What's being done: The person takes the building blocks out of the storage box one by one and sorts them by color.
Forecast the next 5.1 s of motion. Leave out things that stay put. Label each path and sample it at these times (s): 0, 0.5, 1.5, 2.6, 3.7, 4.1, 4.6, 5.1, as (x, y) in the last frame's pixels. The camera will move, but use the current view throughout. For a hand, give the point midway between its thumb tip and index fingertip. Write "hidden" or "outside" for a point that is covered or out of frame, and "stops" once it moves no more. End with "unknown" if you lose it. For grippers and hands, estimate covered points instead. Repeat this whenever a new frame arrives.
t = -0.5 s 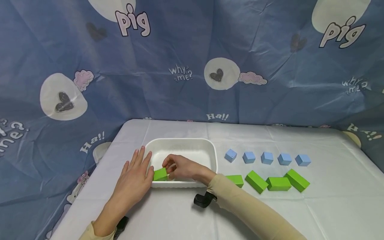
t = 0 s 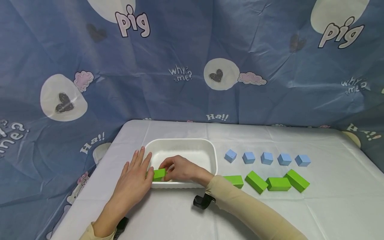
green rectangular block: (158, 175) (161, 166) (167, 143) (197, 147) (242, 144) (266, 142) (290, 147) (309, 158)
right hand: (157, 176) (160, 163) (169, 142) (200, 149) (245, 146) (270, 145) (294, 151) (311, 162)

